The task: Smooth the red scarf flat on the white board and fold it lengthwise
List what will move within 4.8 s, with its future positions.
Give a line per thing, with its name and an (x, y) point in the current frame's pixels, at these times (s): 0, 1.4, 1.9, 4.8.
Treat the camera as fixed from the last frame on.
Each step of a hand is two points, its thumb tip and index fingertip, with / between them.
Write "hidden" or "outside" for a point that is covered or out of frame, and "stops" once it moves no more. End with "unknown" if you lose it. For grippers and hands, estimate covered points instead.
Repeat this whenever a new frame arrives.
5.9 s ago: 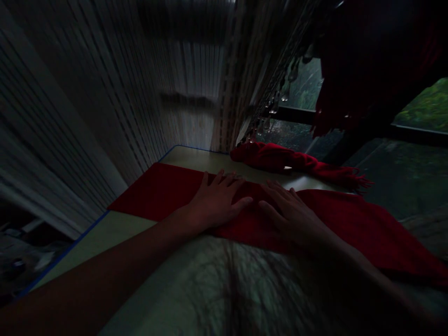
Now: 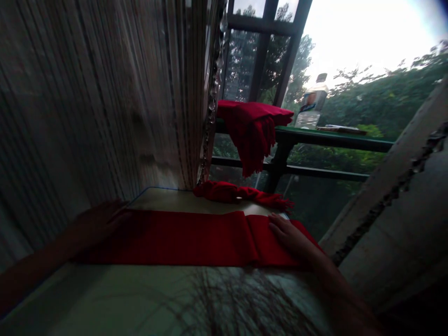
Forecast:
left hand: (140, 216)/(138, 204) (216, 199)/(218, 198) (209, 232)/(207, 215) (212, 232)/(204, 212)

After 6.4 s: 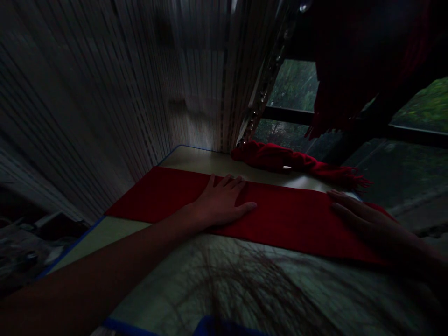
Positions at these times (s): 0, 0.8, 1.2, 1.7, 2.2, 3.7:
right hand: (332, 207)/(326, 193) (331, 207)/(326, 194) (332, 207)/(326, 193) (332, 207)/(326, 193) (333, 207)/(326, 193) (376, 186)/(343, 173)

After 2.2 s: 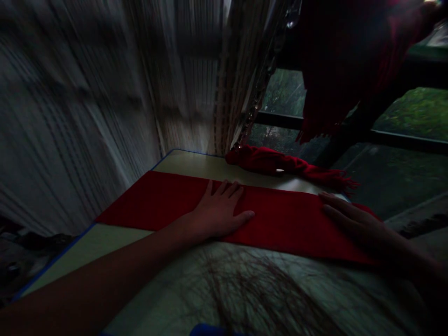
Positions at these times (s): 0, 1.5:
right hand: (324, 209)/(318, 195) (362, 188)/(332, 176)

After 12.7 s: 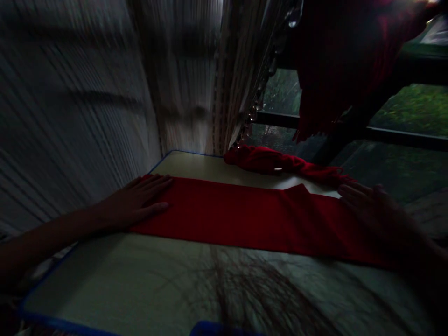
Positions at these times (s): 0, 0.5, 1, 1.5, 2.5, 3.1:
left hand: (168, 206)/(173, 180) (168, 199)/(170, 177) (181, 202)/(182, 180) (180, 201)/(182, 180) (239, 164)/(233, 157) (256, 216)/(249, 189)
right hand: (375, 183)/(349, 184) (340, 194)/(333, 188) (332, 200)/(327, 188) (322, 204)/(317, 191) stops

